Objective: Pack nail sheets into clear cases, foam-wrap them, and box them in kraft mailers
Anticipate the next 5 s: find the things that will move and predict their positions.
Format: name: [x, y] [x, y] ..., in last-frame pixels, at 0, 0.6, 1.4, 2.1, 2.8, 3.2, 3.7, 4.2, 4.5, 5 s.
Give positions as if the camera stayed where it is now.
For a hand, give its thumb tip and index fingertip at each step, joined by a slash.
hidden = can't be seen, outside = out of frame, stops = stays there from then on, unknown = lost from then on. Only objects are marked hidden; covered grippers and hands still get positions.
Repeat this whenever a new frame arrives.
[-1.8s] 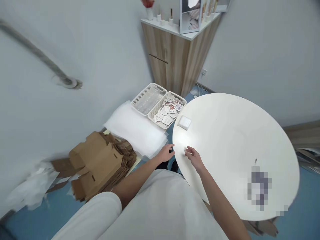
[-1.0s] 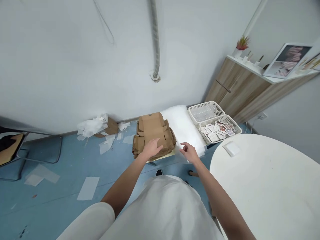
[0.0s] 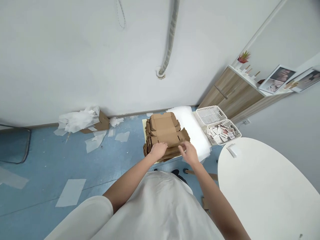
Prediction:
brown kraft mailer box: [166, 132] [169, 130] [186, 134] [227, 165] [259, 209] [257, 201] [260, 197] [256, 195] [254, 195] [254, 197]
left hand: [167, 147]/[165, 149] [165, 150]/[167, 151] [167, 144]/[163, 132] [204, 154]/[206, 144] [237, 185]/[240, 177] [240, 180]/[240, 172] [237, 184]/[242, 178] [232, 194]/[241, 193] [233, 195]/[249, 190] [234, 191]/[253, 191]
right hand: [181, 146]/[181, 144] [188, 137]/[191, 132] unknown

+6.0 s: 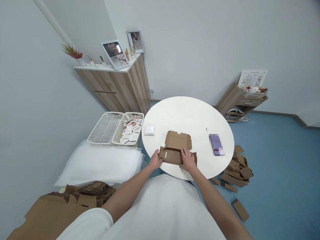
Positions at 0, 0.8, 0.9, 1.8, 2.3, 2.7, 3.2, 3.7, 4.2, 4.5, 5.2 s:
brown kraft mailer box: [176, 149] [178, 149] [178, 148] [177, 150] [176, 151] [178, 152] [180, 152] [184, 150] [186, 151] stops
left hand: [161, 160]/[158, 150] [166, 153]/[165, 154] [168, 154]/[167, 155] [165, 156]/[165, 154] [170, 169]/[169, 148] [171, 168]/[169, 148] [174, 169]/[172, 149] [181, 167]/[176, 147] [186, 168]/[179, 148] [187, 168]/[179, 149] [183, 162]/[175, 157]
right hand: [182, 166]/[181, 149] [178, 165]/[180, 148] [180, 166]/[182, 148] [181, 171]/[180, 151] [183, 173]/[179, 154] [187, 175]/[192, 159] [197, 165]/[200, 160] [200, 159]/[198, 157] [198, 161]/[198, 160] [198, 162]/[198, 160] [202, 163]/[200, 161]

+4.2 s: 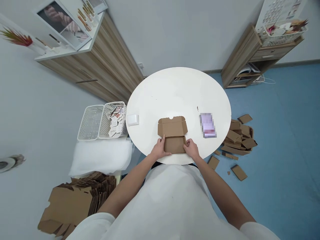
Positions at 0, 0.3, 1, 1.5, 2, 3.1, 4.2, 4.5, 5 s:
brown kraft mailer box: [173, 136] [173, 136] [173, 136] [175, 124] [175, 123] [173, 118] stops
white foam-wrapped case: [133, 120] [133, 120] [133, 120] [133, 120] [133, 120] [133, 120] [134, 121] [136, 117] [173, 117]
left hand: [171, 155]/[165, 135] [171, 155]/[164, 136] [166, 150]/[161, 144] [167, 138]/[167, 135] [167, 138]/[166, 133] [141, 144]/[141, 138] [132, 125]/[131, 121] [133, 122]/[133, 117] [169, 123]/[169, 115]
right hand: [185, 146]/[186, 144] [186, 146]/[186, 145] [186, 151]/[186, 146] [189, 138]/[188, 134] [189, 138]/[188, 134] [159, 149]/[160, 148] [137, 123]/[140, 119] [141, 120]/[143, 115] [179, 122]/[180, 115]

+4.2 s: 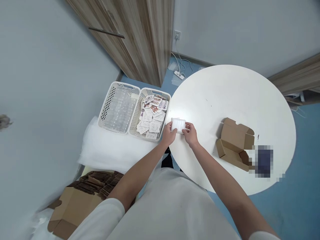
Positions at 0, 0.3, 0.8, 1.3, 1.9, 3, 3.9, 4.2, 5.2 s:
brown kraft mailer box: [235, 145] [235, 145] [235, 145] [235, 145] [235, 145] [232, 154] [235, 157] [234, 164] [230, 165]
white foam-wrapped case: [178, 125] [191, 127] [252, 152] [231, 164] [226, 163] [233, 168] [233, 168] hidden hidden
left hand: [176, 129]/[173, 122] [187, 132]/[185, 124] [247, 159]/[245, 146] [227, 175]/[227, 159] [218, 173]/[221, 163] [223, 158]/[216, 147] [222, 147]/[224, 144] [224, 158]/[223, 155] [228, 179]/[219, 165]
right hand: [184, 130]/[185, 124] [197, 133]/[199, 125] [254, 159]/[257, 150] [233, 169]/[233, 161] [229, 169]/[227, 160] [250, 169]/[247, 160] [278, 160]/[255, 153] [268, 169]/[248, 162] [240, 180]/[236, 168]

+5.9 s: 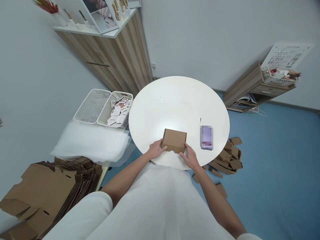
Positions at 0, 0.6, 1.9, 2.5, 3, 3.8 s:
left hand: [167, 147]/[166, 141] [166, 139]/[165, 134] [163, 135]/[163, 132] [163, 139]/[162, 132] [163, 138]/[164, 135] [162, 150]/[161, 142]
right hand: [181, 153]/[185, 143] [188, 142]/[188, 135] [190, 141]/[187, 139] [188, 144]/[189, 138] [187, 143]/[187, 139] [185, 155]/[185, 149]

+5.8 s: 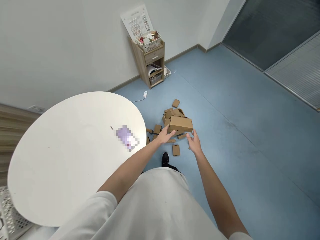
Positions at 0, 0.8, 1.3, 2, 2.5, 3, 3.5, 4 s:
brown kraft mailer box: [181, 125] [152, 140] hidden hidden hidden hidden hidden hidden
left hand: [174, 132]/[171, 126] [119, 180]/[120, 171] [76, 224]/[80, 212] outside outside outside outside outside/[9, 237]

